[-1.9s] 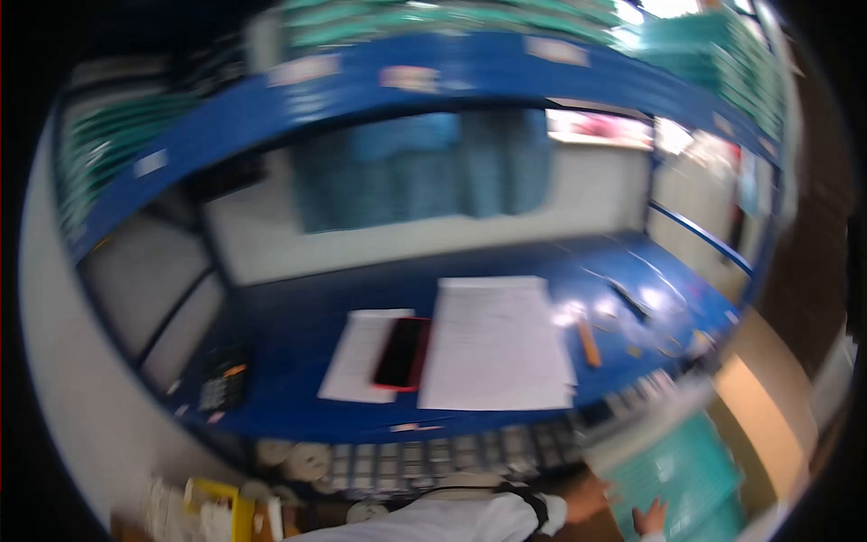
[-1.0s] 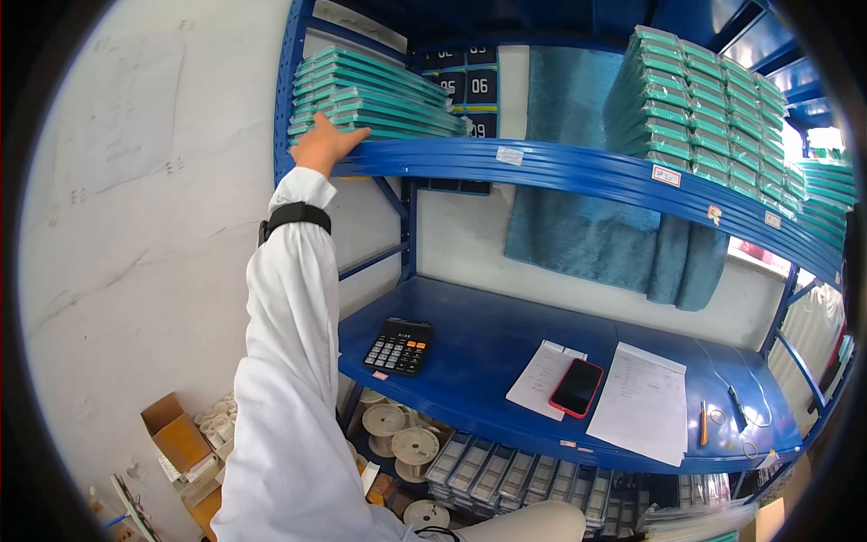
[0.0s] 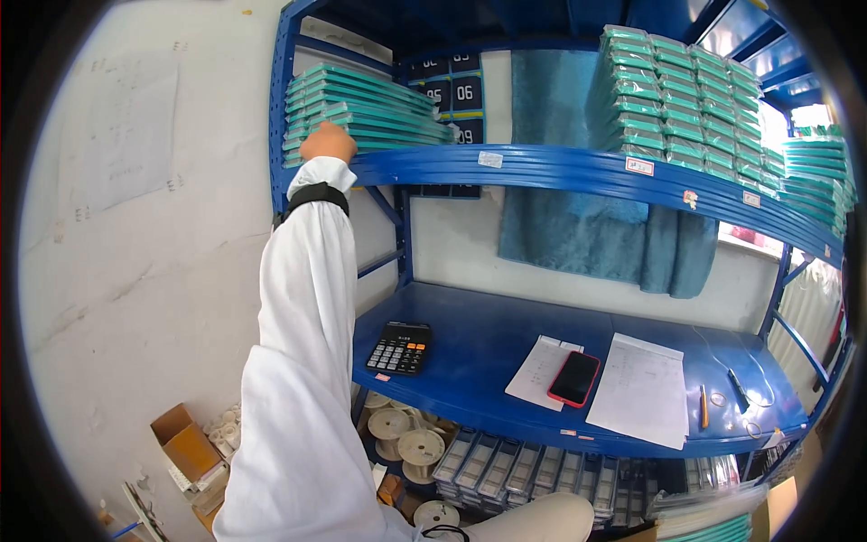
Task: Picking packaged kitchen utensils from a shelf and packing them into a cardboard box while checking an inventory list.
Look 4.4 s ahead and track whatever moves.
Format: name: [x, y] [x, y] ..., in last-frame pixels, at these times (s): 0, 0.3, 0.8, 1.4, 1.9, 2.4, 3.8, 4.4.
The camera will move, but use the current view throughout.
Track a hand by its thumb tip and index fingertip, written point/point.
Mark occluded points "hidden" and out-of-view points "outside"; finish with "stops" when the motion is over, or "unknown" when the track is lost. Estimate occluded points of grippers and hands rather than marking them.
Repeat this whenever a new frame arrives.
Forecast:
bundle of teal plastic-wrapped packages: [382, 126] [383, 122] [391, 116] [408, 111] [398, 93] [432, 90] [735, 499] [694, 533]
left hand: [350, 146]/[325, 130] [360, 148]/[335, 146] [386, 143]/[339, 113] [402, 134]/[377, 77] [390, 131]/[348, 27] [429, 152]/[396, 38] unknown
right hand: outside outside outside outside outside outside [752, 531]/[737, 474] outside

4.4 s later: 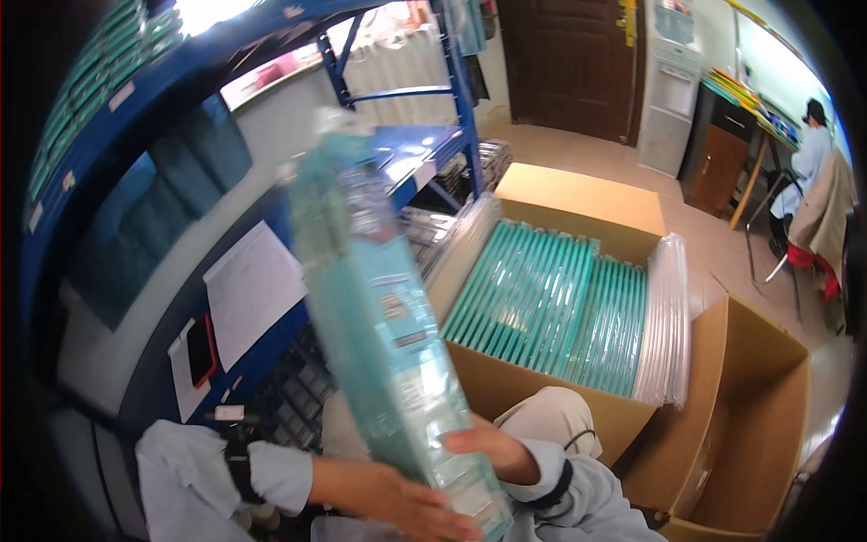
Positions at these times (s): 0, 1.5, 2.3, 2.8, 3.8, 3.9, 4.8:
bundle of teal plastic-wrapped packages: [390, 339] [482, 361] [489, 364] [492, 362] [401, 292] [349, 372] [450, 447]
left hand: [415, 527]/outside [462, 366]/[466, 337] [453, 349]/[464, 333] [464, 355]/[460, 328] [403, 466]/[463, 414] [408, 495]/[457, 454] [420, 486]/[431, 419]
right hand: [450, 444]/[399, 413] [481, 393]/[494, 375] [492, 409]/[510, 386] [492, 416]/[499, 393] [458, 459]/[485, 346] [472, 483]/[446, 391] [618, 442]/[632, 396]

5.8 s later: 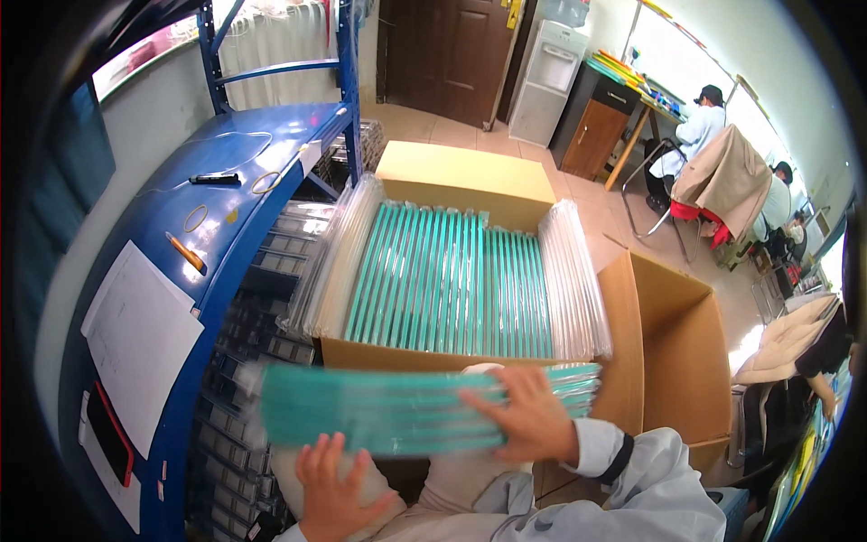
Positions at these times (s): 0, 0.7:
bundle of teal plastic-wrapped packages: [423, 409] [519, 277]
left hand: [391, 497]/[362, 450] [323, 449]/[298, 417]
right hand: [498, 446]/[464, 389] [497, 300]/[536, 278]

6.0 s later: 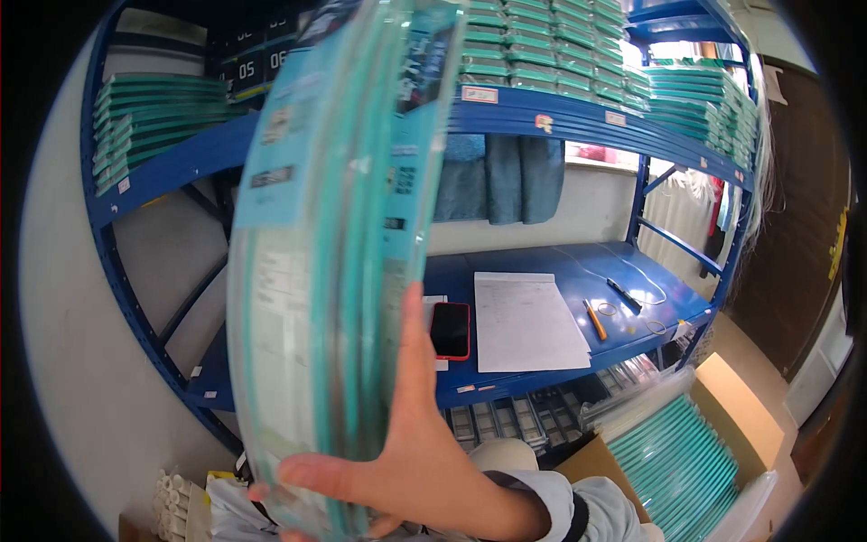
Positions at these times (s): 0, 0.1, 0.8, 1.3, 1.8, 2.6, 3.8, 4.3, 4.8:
bundle of teal plastic-wrapped packages: [339, 257] [366, 261] [608, 326] [659, 423] [655, 492] [648, 496] [663, 481] [555, 501] [580, 527]
left hand: [165, 413]/[56, 378] [182, 413]/[71, 374] [433, 400]/[359, 362] [623, 452]/[627, 420] [617, 488]/[618, 475] [614, 476]/[624, 473] [623, 476]/[627, 456] outside outside
right hand: [284, 482]/[398, 301] [303, 460]/[438, 298] [548, 496]/[536, 415] [599, 519]/[627, 481] [678, 516]/[665, 509] [649, 524]/[650, 514] [640, 523]/[639, 512] outside/[640, 490] outside/[578, 528]

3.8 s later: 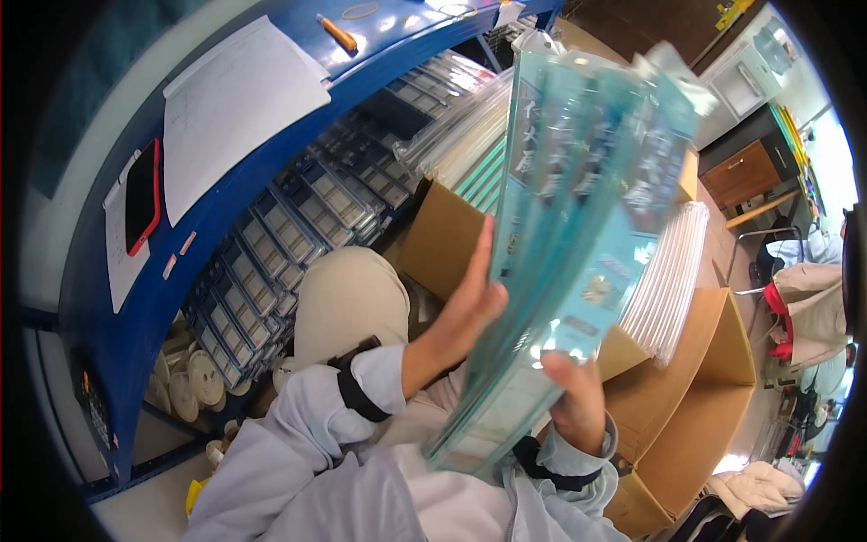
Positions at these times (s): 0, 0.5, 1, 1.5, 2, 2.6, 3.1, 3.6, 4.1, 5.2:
bundle of teal plastic-wrapped packages: [569, 264] [404, 333] [468, 350] [486, 353] [481, 366] [466, 357] [463, 363] [685, 288] [657, 276] [628, 272]
left hand: [487, 279]/[485, 218] [414, 491]/[448, 430] [439, 459]/[461, 400] [422, 406]/[445, 322] [417, 410]/[450, 330] [416, 409]/[447, 337] [419, 409]/[450, 348] [389, 302]/[386, 255] [376, 290]/[373, 253] [391, 290]/[390, 260]
right hand: [555, 358]/[547, 313] [524, 423]/[529, 325] [477, 421]/[466, 354] [613, 392]/[645, 343] [643, 386]/[632, 339] [482, 417]/[466, 343] [494, 417]/[484, 353] [654, 314]/[697, 294] [630, 285]/[675, 286] [642, 246]/[662, 245]

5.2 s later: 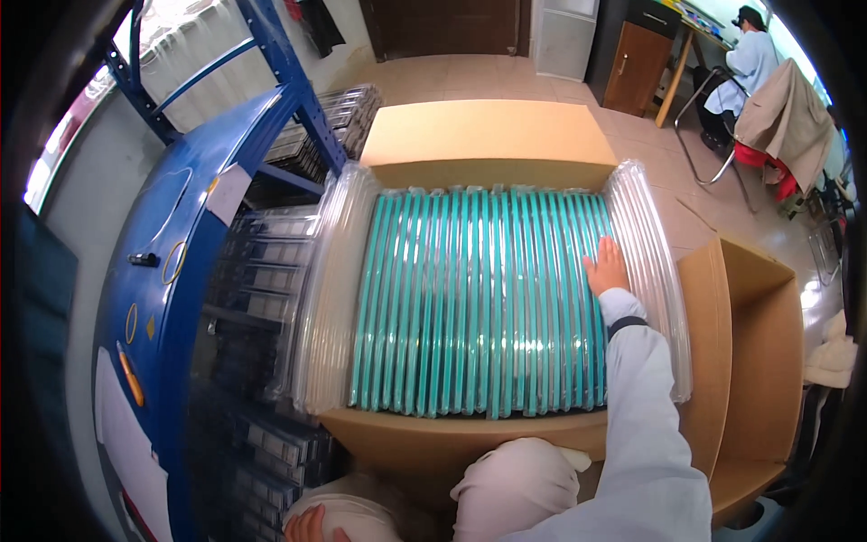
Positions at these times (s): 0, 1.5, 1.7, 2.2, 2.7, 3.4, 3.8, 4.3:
orange pen: [130, 375] [130, 375] [123, 372] [84, 398] [96, 388] [105, 388] stops
left hand: [339, 532]/[321, 510] outside/[153, 492] outside/[163, 505] outside/[155, 490] outside/[155, 488] unknown
right hand: [584, 260]/[604, 239] [138, 362]/[121, 352] [143, 360]/[132, 361] [85, 392]/[84, 378] [109, 406]/[123, 407] [122, 407]/[130, 405] stops

